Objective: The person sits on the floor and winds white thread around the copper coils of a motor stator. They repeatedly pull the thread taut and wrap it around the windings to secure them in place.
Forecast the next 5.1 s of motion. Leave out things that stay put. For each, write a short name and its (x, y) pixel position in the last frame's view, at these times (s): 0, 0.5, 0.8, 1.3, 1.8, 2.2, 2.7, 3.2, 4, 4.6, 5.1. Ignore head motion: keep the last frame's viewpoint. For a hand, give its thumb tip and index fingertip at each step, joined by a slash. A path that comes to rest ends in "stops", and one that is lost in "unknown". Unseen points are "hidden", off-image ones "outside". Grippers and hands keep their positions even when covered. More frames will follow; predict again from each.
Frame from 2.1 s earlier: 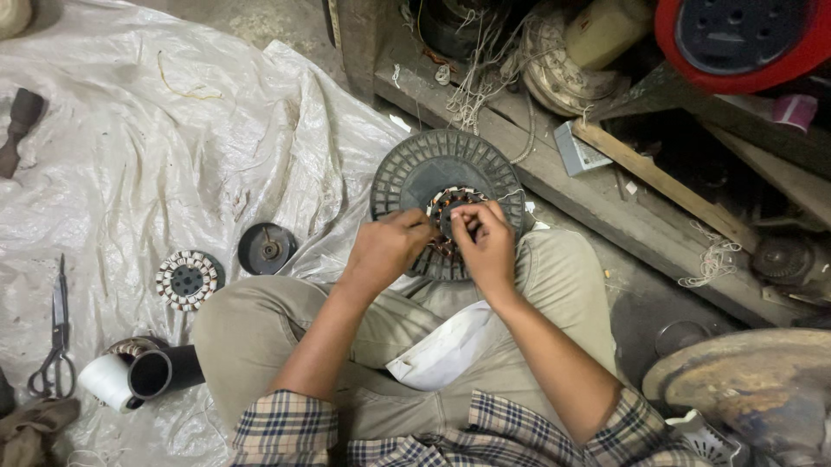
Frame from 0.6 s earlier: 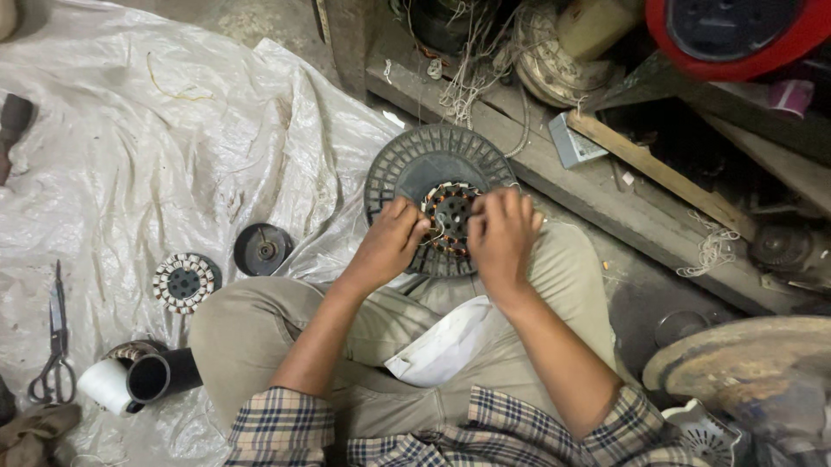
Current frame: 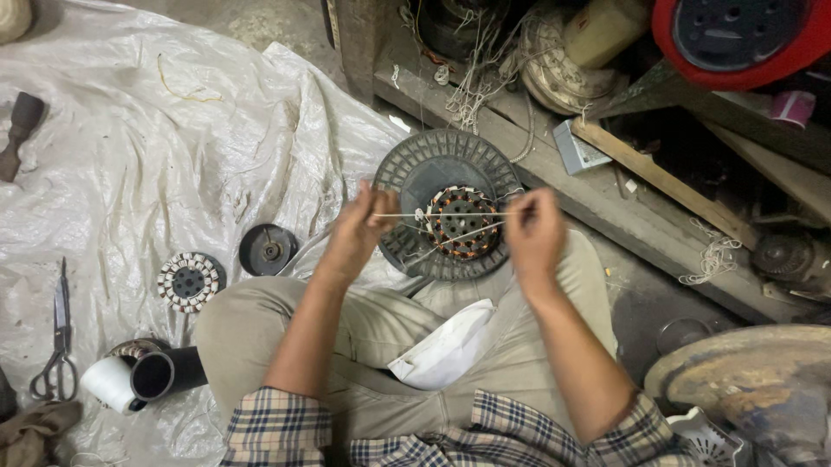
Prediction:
white binding thread: (448, 214) (470, 216) (464, 210) (352, 251) (392, 260) (408, 269) (408, 269) (408, 269) (408, 269) (445, 253) (440, 260)
left hand: (358, 181)/(371, 226) (328, 176)/(331, 217) (246, 185)/(263, 224) (110, 238)/(121, 216) (168, 272)/(157, 277) (359, 285)/(341, 279) (356, 297)/(344, 295) (352, 409)/(346, 375) (287, 434)/(262, 401) (447, 275)/(447, 258) (444, 278)/(441, 262)
right hand: (509, 201)/(518, 207) (615, 185)/(618, 147) (654, 220)/(727, 193) (536, 258)/(535, 241) (475, 284)/(502, 242) (442, 290)/(498, 227) (454, 292)/(501, 217) (539, 372)/(565, 316) (627, 404)/(625, 374) (452, 269)/(459, 260) (451, 271)/(454, 266)

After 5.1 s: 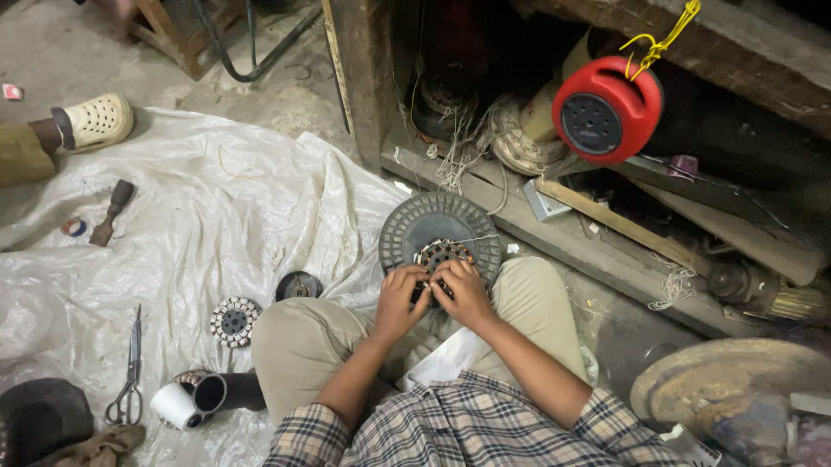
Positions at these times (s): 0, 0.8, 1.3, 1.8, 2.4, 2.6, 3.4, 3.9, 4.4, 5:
white binding thread: (427, 282) (429, 281) (426, 284) (423, 288) (428, 288) (428, 288) (425, 287) (426, 289) (359, 297) (432, 277)
left hand: (428, 291)/(425, 278) (429, 289)/(426, 278) (421, 284)/(417, 278) (416, 280)/(412, 276) (425, 291)/(421, 284) (427, 296)/(424, 288) (426, 291)/(422, 286) (435, 300)/(424, 284) (412, 278)/(409, 271) (436, 273)/(444, 244)

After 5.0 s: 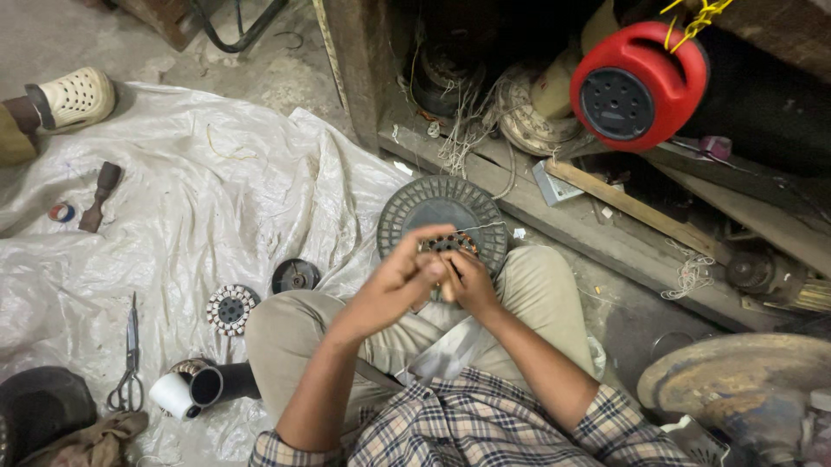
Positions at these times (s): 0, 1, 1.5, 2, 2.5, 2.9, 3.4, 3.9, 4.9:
white binding thread: (435, 266) (377, 246) (396, 279) (409, 279) (424, 270) (430, 268) (434, 268) (427, 267) (404, 277)
left hand: (439, 269)/(448, 236) (71, 315)/(111, 302) (111, 275)/(66, 267) (380, 270)/(379, 259) (423, 271)/(416, 270) (423, 272)/(419, 271) (434, 277)/(427, 277) (407, 265)/(433, 265) (48, 376)/(97, 403)
right hand: (441, 265)/(438, 257) (474, 237)/(471, 234) (432, 276)/(422, 257) (435, 271)/(426, 249) (447, 257)/(445, 242) (444, 258)/(441, 247) (443, 258)/(440, 248) (431, 290)/(430, 273) (434, 281)/(431, 271)

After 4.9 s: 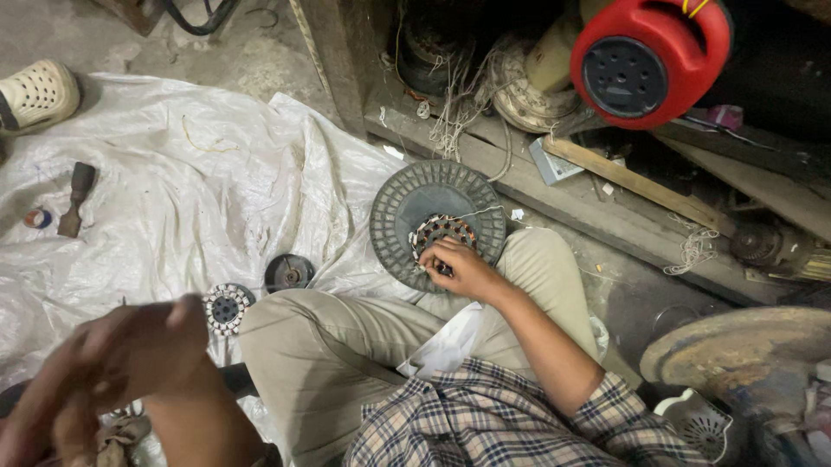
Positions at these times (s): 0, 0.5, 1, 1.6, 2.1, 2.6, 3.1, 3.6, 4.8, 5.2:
white binding thread: (396, 276) (393, 257) (423, 260) (420, 263) (414, 264) (424, 264) (420, 255) (419, 258) (449, 273) (423, 232)
left hand: (11, 422)/(69, 446) (122, 232)/(134, 234) (410, 273)/(408, 258) (426, 273)/(415, 261) (415, 266)/(408, 268) (426, 273)/(420, 274) (401, 246)/(435, 263) (392, 275)/(400, 290) (347, 316)/(356, 340) (128, 318)/(152, 303)
right hand: (429, 273)/(425, 263) (428, 268)/(419, 255) (442, 255)/(435, 234) (437, 254)/(432, 240) (437, 255)/(431, 244) (437, 258)/(431, 246) (434, 273)/(428, 256) (448, 248)/(439, 248) (501, 227)/(539, 162) (576, 177)/(605, 145)

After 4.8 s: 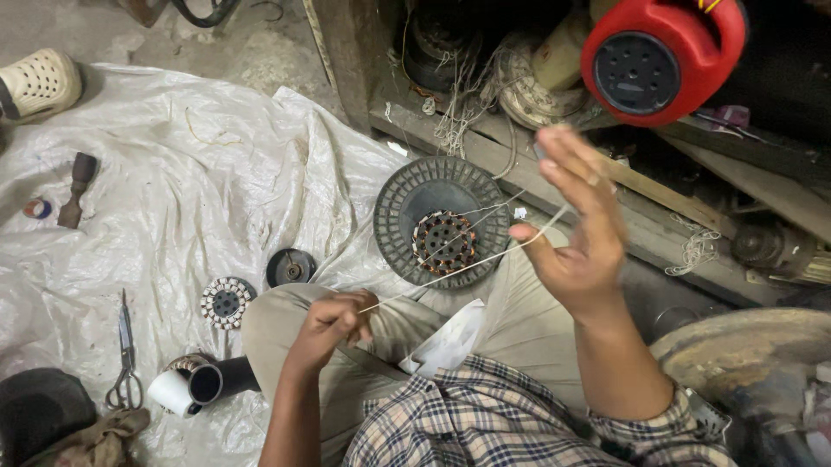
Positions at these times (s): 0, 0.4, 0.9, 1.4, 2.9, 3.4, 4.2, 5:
white binding thread: (454, 272) (429, 230) (399, 265) (413, 264) (421, 265) (422, 265) (428, 262) (357, 259)
left hand: (349, 314)/(357, 338) (125, 314)/(149, 299) (176, 278)/(173, 298) (407, 269)/(399, 260) (419, 268)/(409, 258) (421, 261)/(415, 269) (427, 275)/(424, 268) (235, 287)/(234, 220)
right hand: (511, 227)/(553, 161) (586, 177)/(617, 145) (437, 265)/(429, 243) (431, 266)/(422, 229) (439, 260)/(431, 233) (439, 260)/(429, 234) (438, 267)/(426, 240) (428, 268)/(427, 260)

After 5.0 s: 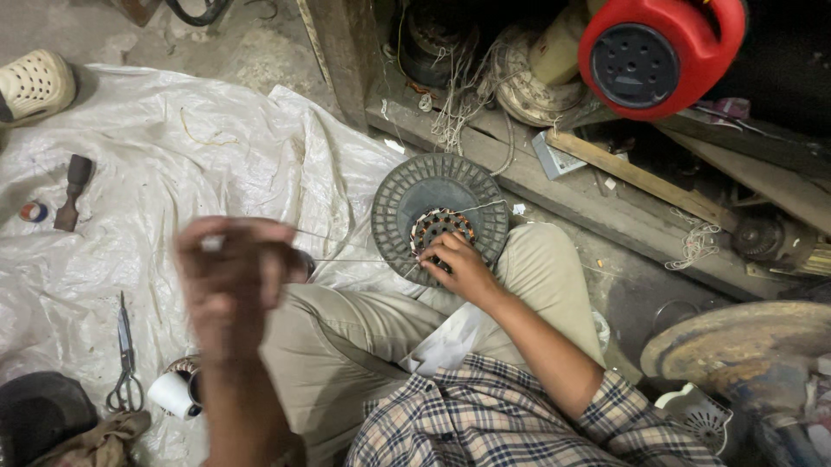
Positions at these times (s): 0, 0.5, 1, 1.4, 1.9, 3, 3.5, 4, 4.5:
white binding thread: (351, 261) (272, 248) (395, 262) (421, 263) (422, 265) (427, 258) (416, 261) (428, 265) (408, 268)
left hand: (223, 293)/(221, 225) (1, 239)/(7, 233) (371, 265)/(371, 252) (417, 266)/(417, 256) (412, 263)/(411, 259) (430, 278)/(425, 258) (412, 259)/(412, 269) (410, 269)/(422, 290) (423, 278)/(413, 244)
right hand: (424, 268)/(423, 259) (427, 268)/(427, 260) (428, 268)/(428, 259) (430, 268)/(431, 261) (431, 262)/(432, 256) (437, 254)/(431, 246) (424, 271)/(422, 253) (437, 251)/(438, 247) (413, 295)/(398, 258)

